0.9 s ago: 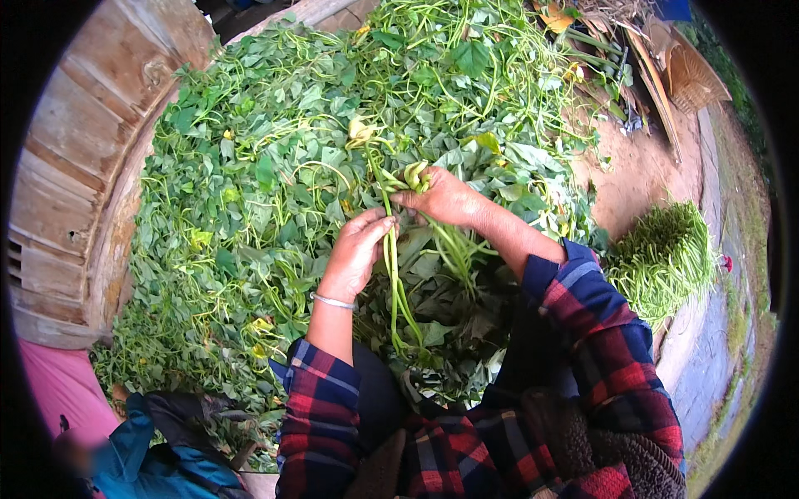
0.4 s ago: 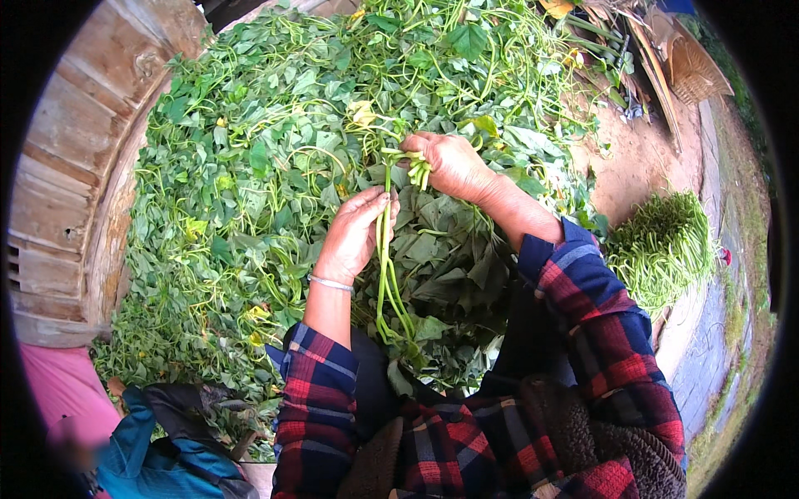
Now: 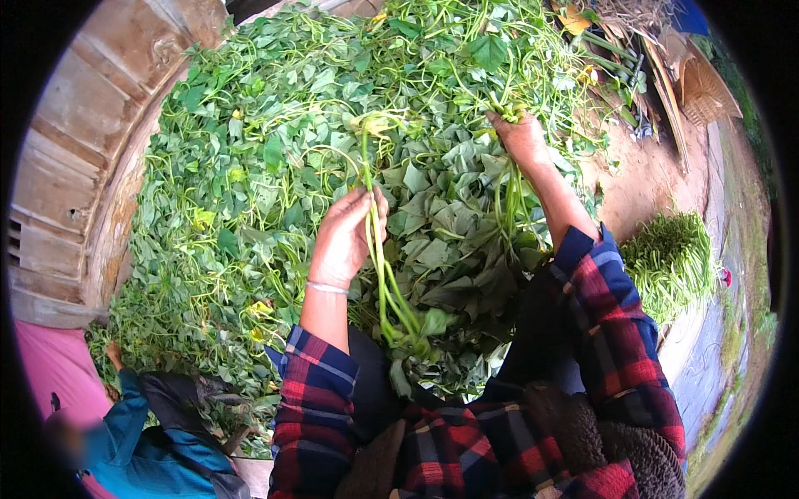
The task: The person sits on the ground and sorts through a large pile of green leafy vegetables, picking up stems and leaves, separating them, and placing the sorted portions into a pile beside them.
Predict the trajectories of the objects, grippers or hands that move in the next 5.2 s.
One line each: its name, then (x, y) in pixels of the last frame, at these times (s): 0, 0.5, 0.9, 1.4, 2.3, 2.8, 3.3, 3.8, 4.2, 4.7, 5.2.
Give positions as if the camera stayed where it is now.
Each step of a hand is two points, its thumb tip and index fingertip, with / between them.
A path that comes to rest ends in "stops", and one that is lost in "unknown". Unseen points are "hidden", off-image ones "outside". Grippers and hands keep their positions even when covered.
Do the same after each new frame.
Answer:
leafy green vine with a yellow leaf: (372, 212) (363, 211) (367, 204) (371, 218) (285, 223) (335, 209) (359, 214) (362, 229) (235, 232) (179, 375) (171, 272)
bunch of green leaf stalks: (513, 175) (416, 242) (419, 238) (436, 216) (542, 162) (428, 241) (428, 249) (473, 201) (495, 190) (502, 215) (478, 226)
left hand: (364, 199)/(377, 195) (349, 185)/(361, 177) (376, 193)/(373, 180) (376, 198)/(383, 188) (240, 220)/(246, 213) (321, 186)/(325, 181) (359, 191)/(360, 183) (360, 193)/(370, 185) (229, 222)/(230, 203) (172, 385)/(170, 372) (146, 229)/(135, 215)
right hand: (475, 121)/(479, 122) (380, 215)/(371, 209) (379, 211)/(371, 200) (406, 182)/(402, 173) (541, 103)/(542, 106) (380, 217)/(379, 204) (396, 233)/(384, 214) (432, 166)/(436, 151) (460, 151)/(467, 139) (456, 186)/(453, 168) (448, 207)/(446, 183)

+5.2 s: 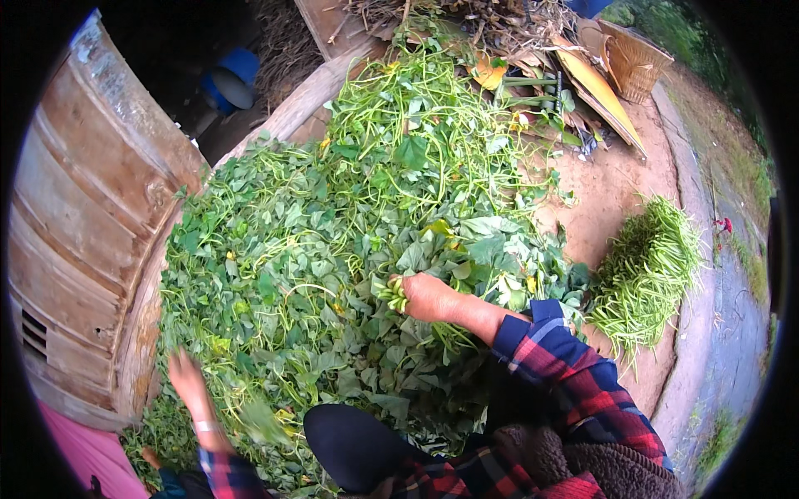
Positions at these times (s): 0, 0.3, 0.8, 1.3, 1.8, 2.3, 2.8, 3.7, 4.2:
leafy green vine with a yellow leaf: (206, 380) (263, 73) hidden hidden hidden hidden hidden hidden hidden
bunch of green leaf stalks: (431, 317) (429, 319) (431, 305) (392, 311) (389, 344) (394, 347) (394, 349) (345, 322) (291, 333)
left hand: (184, 351)/(174, 341) (276, 86)/(256, 63) (361, 283)/(357, 271) (394, 352)/(377, 307) (390, 343)/(371, 307) (405, 340)/(391, 316) (398, 328)/(388, 310) (325, 291)/(332, 295) (228, 332)/(241, 331)
right hand: (402, 309)/(397, 290) (409, 311)/(401, 293) (394, 285)/(395, 277) (349, 280)/(353, 279) (346, 331)/(347, 320) (359, 343)/(357, 325) (354, 344)/(356, 325) (369, 313)/(367, 301) (390, 262)/(387, 265)

